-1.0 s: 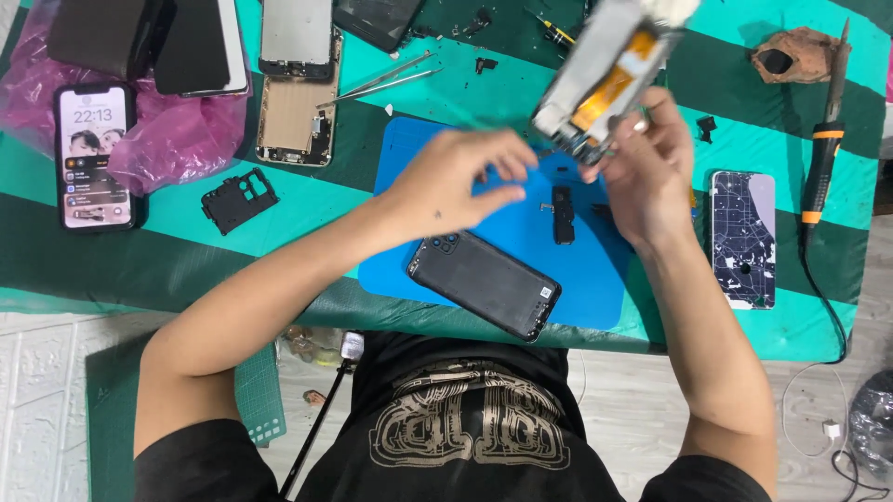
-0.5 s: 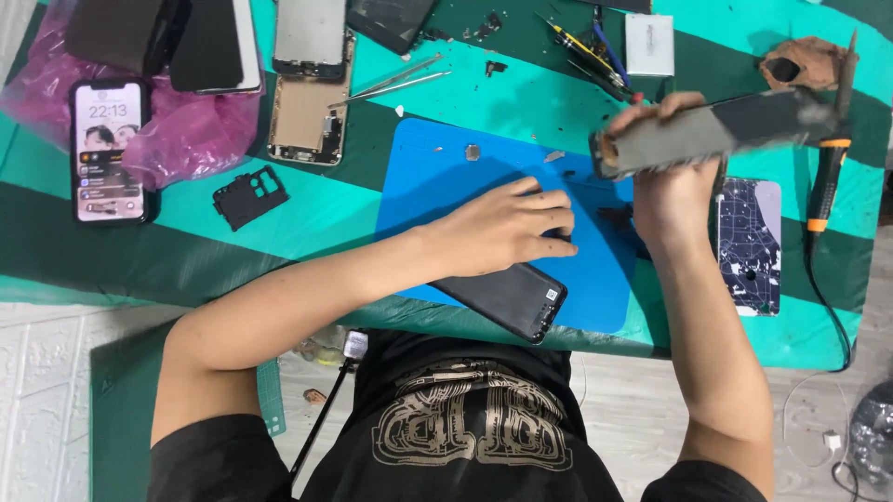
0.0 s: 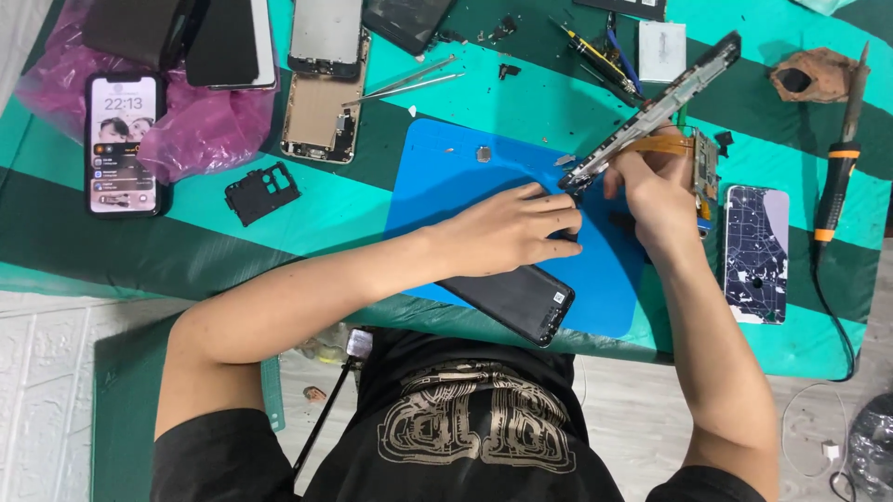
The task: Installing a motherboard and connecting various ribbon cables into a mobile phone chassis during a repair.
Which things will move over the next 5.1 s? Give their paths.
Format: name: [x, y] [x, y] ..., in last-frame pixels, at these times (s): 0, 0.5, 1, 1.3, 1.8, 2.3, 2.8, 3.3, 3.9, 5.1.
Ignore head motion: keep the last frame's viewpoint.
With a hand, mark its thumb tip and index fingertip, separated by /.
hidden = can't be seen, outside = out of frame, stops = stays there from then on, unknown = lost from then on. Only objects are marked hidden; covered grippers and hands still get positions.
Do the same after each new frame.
phone chassis with orange ribbon cable: [652, 114] [631, 110] [617, 115] [600, 93] [567, 137] [560, 145] [562, 145] [574, 139] [616, 189] [594, 187]
blue phone motherboard: [705, 167] [687, 173] [702, 144] [662, 121] [592, 80] [575, 79] [574, 80] [597, 71] [669, 128] [628, 140]
left hand: [555, 233]/[572, 247] [636, 205]/[636, 215] [736, 180]/[731, 188] [722, 134]/[699, 144] [562, 79]/[578, 53] [545, 66]/[557, 41] [546, 69]/[553, 42] [564, 90]/[570, 23] [633, 134]/[672, 72] [588, 161]/[629, 102]
right hand: [617, 160]/[605, 157] [600, 146]/[599, 144] [604, 154]/[614, 154] [604, 162]/[620, 164] [580, 172]/[577, 151] [577, 181]/[582, 171] [582, 181]/[581, 165] [587, 176]/[584, 147] [662, 169]/[667, 137] [598, 162]/[617, 137]

